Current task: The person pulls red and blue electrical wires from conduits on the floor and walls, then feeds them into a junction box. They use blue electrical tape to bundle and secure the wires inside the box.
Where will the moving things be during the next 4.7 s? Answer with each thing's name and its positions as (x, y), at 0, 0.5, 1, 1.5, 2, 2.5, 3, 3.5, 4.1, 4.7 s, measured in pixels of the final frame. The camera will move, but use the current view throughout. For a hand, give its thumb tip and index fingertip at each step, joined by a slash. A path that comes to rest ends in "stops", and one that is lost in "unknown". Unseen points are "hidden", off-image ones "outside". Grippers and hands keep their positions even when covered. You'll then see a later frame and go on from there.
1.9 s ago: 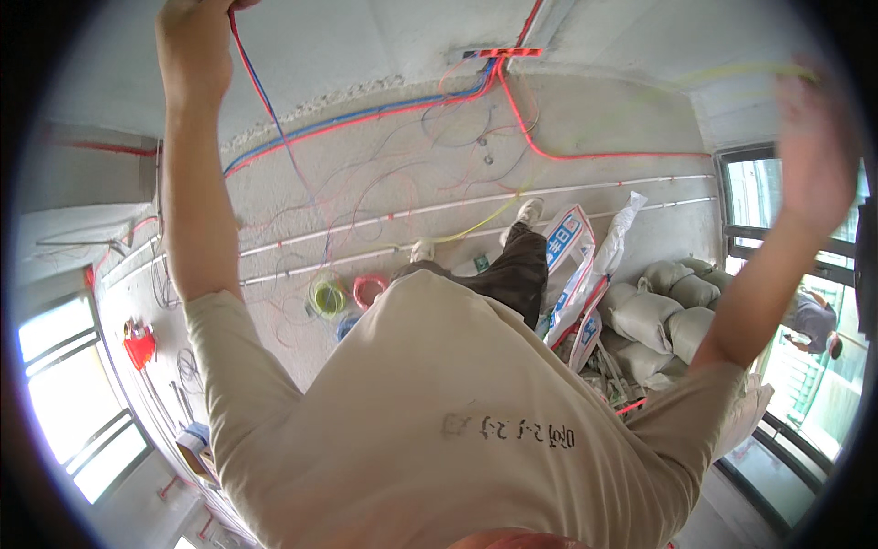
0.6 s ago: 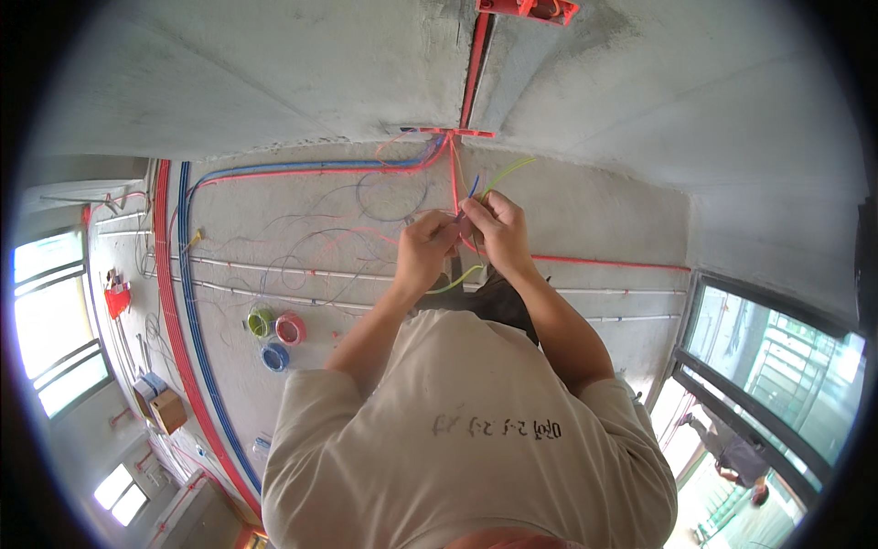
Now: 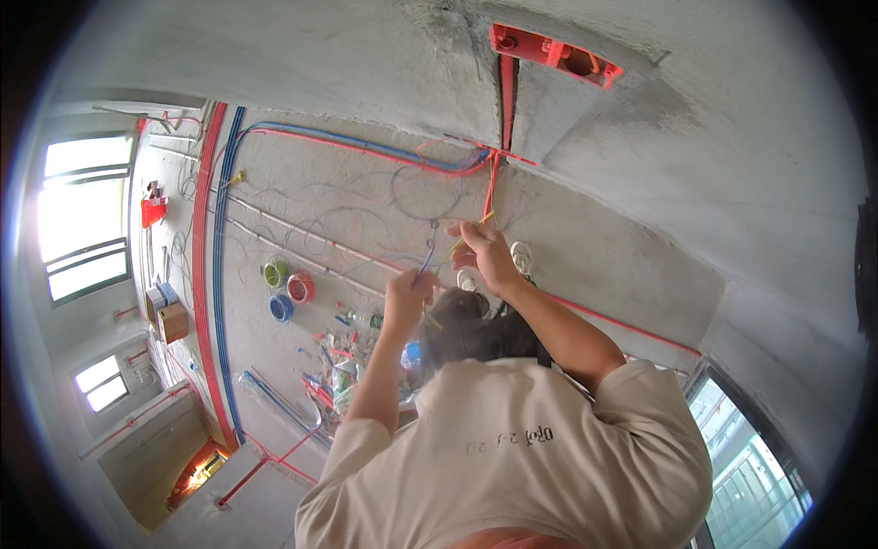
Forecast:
bundle of red, blue and yellow-green wires: (425, 264) (447, 212) (448, 172) (455, 175) (457, 176) (456, 176) (458, 176) (459, 176) (459, 175) (473, 170)
left hand: (430, 277)/(435, 284) (452, 219)/(456, 222) (453, 174)/(453, 175) (460, 176)/(459, 178) (460, 178)/(460, 180) (458, 177)/(457, 180) (460, 178)/(460, 180) (461, 179)/(460, 180) (461, 177)/(461, 178) (476, 173)/(477, 174)
right hand: (463, 223)/(449, 233) (467, 201)/(463, 205) (492, 153)/(487, 157) (495, 162)/(490, 165) (495, 161)/(490, 165) (496, 161)/(490, 164) (496, 161)/(491, 164) (495, 161)/(491, 165) (495, 163)/(490, 165) (494, 165)/(484, 169)

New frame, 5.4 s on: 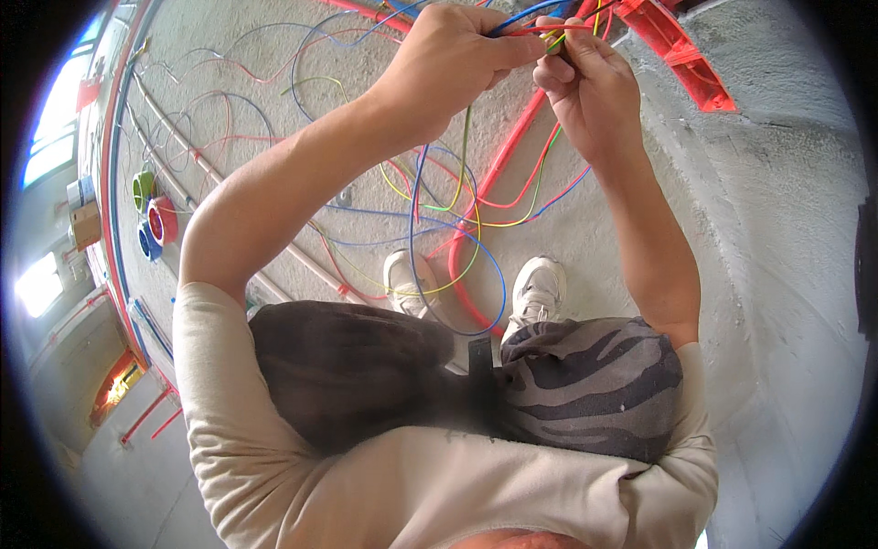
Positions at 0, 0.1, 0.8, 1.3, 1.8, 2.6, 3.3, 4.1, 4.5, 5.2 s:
bundle of red, blue and yellow-green wires: (510, 27) (514, 37) (361, 134) (348, 109) (164, 361) (528, 185) (545, 118) (519, 77) (386, 86) (378, 66)
left hand: (538, 44)/(528, 61) (538, 51)/(533, 70) (397, 133)/(403, 153) (364, 103)/(365, 121) unknown
right hand: (578, 25)/(549, 24) (576, 26)/(551, 26) (588, 141)/(607, 168) (557, 158)/(554, 150) (829, 400)/(845, 356) (595, 121)/(560, 116) (593, 106)/(571, 68) (607, 52)/(605, 54) (436, 11)/(438, 13) (371, 53)/(373, 50)

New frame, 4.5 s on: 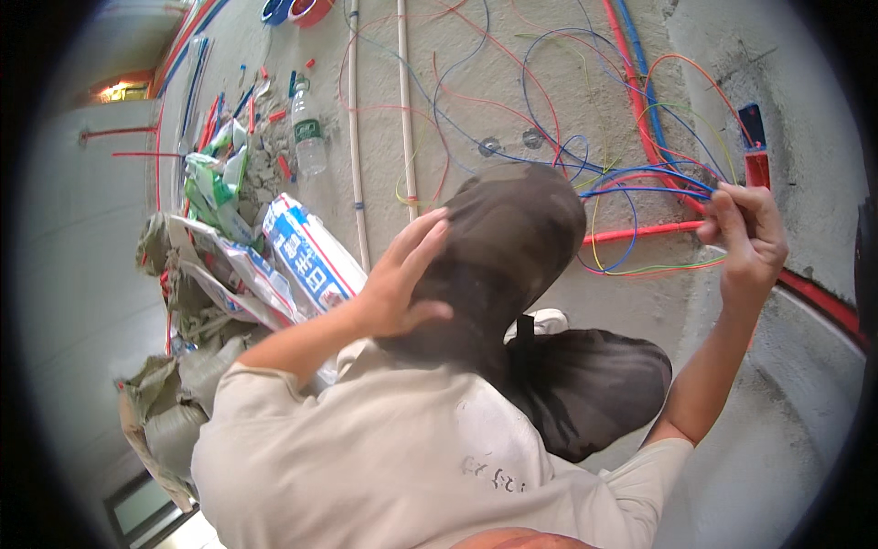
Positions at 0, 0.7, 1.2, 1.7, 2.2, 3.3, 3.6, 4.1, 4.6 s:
bundle of red, blue and yellow-green wires: (665, 183) (662, 161) (658, 168) (662, 174) (651, 163) (728, 223) (725, 202) (731, 230) (716, 261)
roll of blue electrical tape: hidden hidden hidden hidden hidden (701, 261) (710, 269) (699, 274) (692, 293)
left hand: (448, 309)/(442, 221) (416, 272)/(431, 276) (434, 306)/(452, 285) (454, 295)/(455, 284) (469, 283)/(483, 260) (694, 255)/(702, 245) (696, 249)/(713, 231) (686, 274)/(713, 268) (676, 261)/(685, 280)
right hand: (719, 196)/(716, 194) (666, 151)/(669, 152) (663, 147)/(672, 154) (677, 157)/(679, 158) (664, 151)/(668, 154) (710, 299)/(724, 261) (683, 286)/(711, 270) (665, 288)/(686, 281) (654, 291)/(679, 289)

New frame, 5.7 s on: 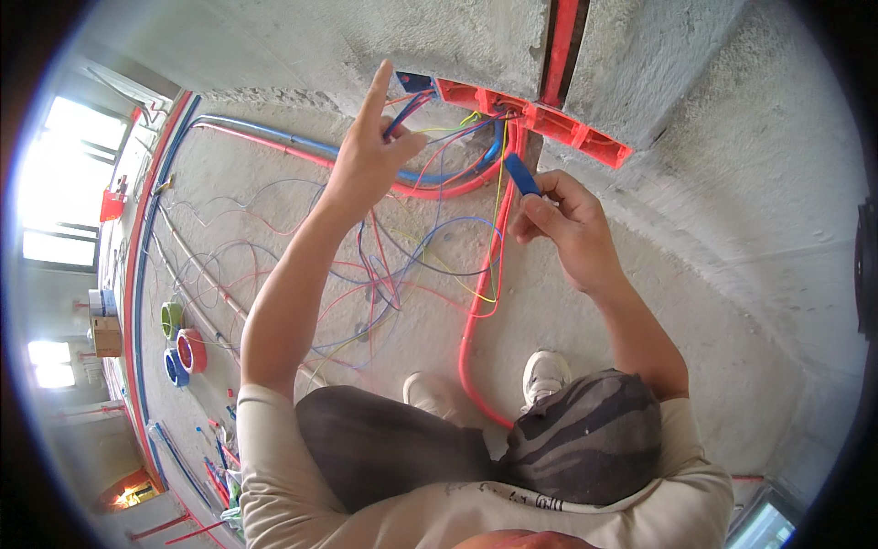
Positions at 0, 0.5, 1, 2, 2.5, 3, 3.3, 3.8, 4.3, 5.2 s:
bundle of red, blue and yellow-green wires: (398, 124) (468, 137) (469, 164) (469, 166) (475, 169) (472, 166) (461, 164) (449, 175) stops
roll of blue electrical tape: (523, 178) (518, 115) (509, 129) (500, 143) (509, 130) (496, 132) (507, 143) (473, 182) stops
left hand: (417, 130)/(422, 127) (471, 148)/(466, 168) (471, 173)/(468, 193) (476, 168)/(481, 181) (469, 174)/(470, 174) (469, 171)/(467, 170) (456, 168)/(455, 167) (449, 174)/(448, 170) stops
right hand: (524, 210)/(520, 192) (506, 153)/(512, 126) (494, 166)/(498, 146) (501, 167)/(502, 153) (495, 165)/(496, 148) (487, 164)/(491, 148) (494, 173)/(492, 162) (480, 188)/(470, 203) (477, 184)/(469, 169) (480, 175)/(473, 175)

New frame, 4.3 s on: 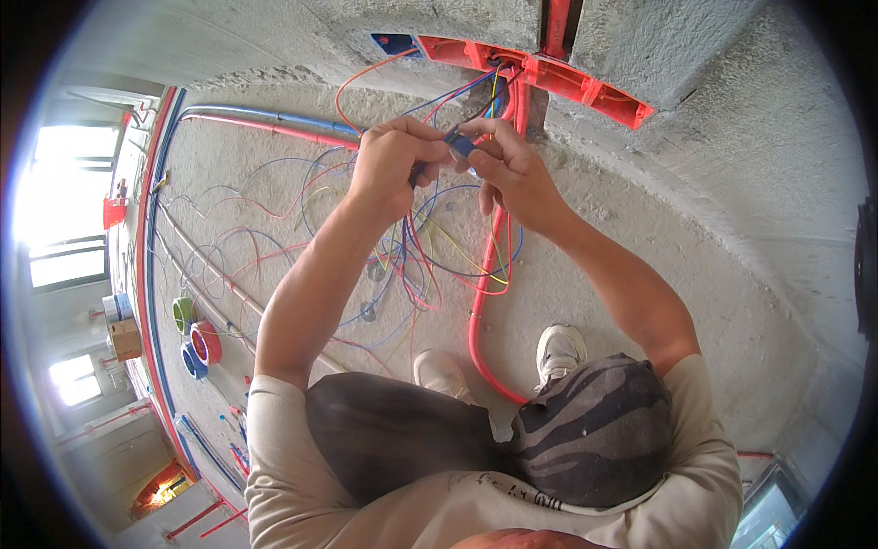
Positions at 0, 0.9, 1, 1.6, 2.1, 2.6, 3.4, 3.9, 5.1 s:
roll of blue electrical tape: (465, 148) (469, 155) (469, 153) (466, 145) (439, 126) (437, 124) (436, 112) (437, 102) (460, 117)
left hand: (441, 145)/(438, 137) (445, 148)/(442, 142) (447, 149)/(444, 143) (449, 156)/(444, 152) (448, 138)/(434, 148) (446, 139)/(432, 150) (442, 137)/(438, 128) (436, 134)/(429, 134) (432, 118)/(436, 124)
right hand: (472, 153)/(463, 136) (475, 142)/(467, 142) (475, 139)/(468, 140) (458, 136)/(451, 120) (458, 121)/(444, 123) (454, 120)/(442, 126) (447, 99)/(437, 109) (465, 103)/(440, 106) (466, 147)/(475, 105)

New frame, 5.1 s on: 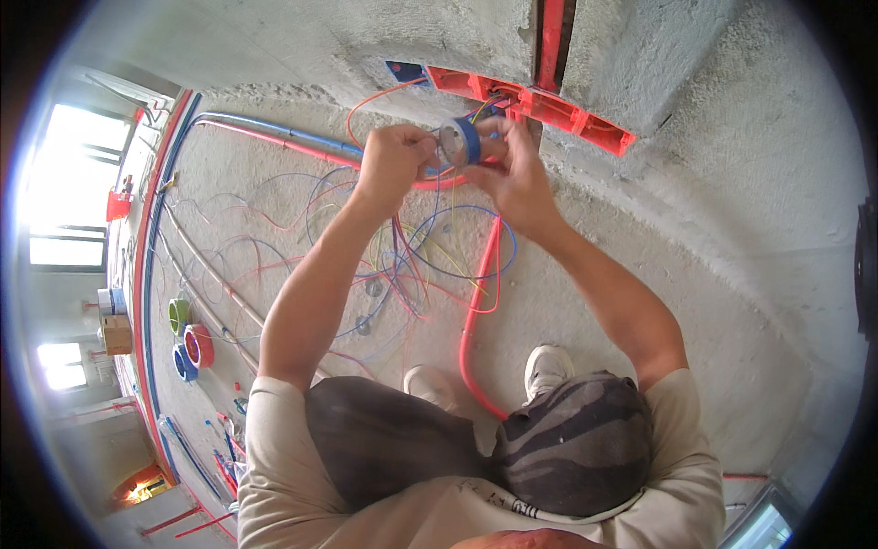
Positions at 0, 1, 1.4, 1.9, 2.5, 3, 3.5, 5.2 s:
bundle of red, blue and yellow-green wires: (431, 156) (431, 142) (437, 137) (423, 146) (431, 155) (440, 141) (441, 180) (318, 213)
roll of blue electrical tape: (458, 143) (451, 131) (454, 137) (447, 137) (429, 127) (456, 152) (469, 173) hidden
left hand: (433, 143)/(437, 149) (437, 149)/(432, 151) (440, 149)/(422, 147) (427, 151)/(419, 155) (434, 164)/(429, 161) (434, 163)/(423, 161) (431, 173)/(433, 168) (291, 263)/(293, 272)
right hand: (462, 170)/(472, 132) (445, 150)/(455, 109) (452, 143)/(447, 120) (450, 160)/(458, 118) (424, 131)/(434, 91) (457, 149)/(450, 124) (466, 198)/(476, 158) (583, 277)/(586, 259)

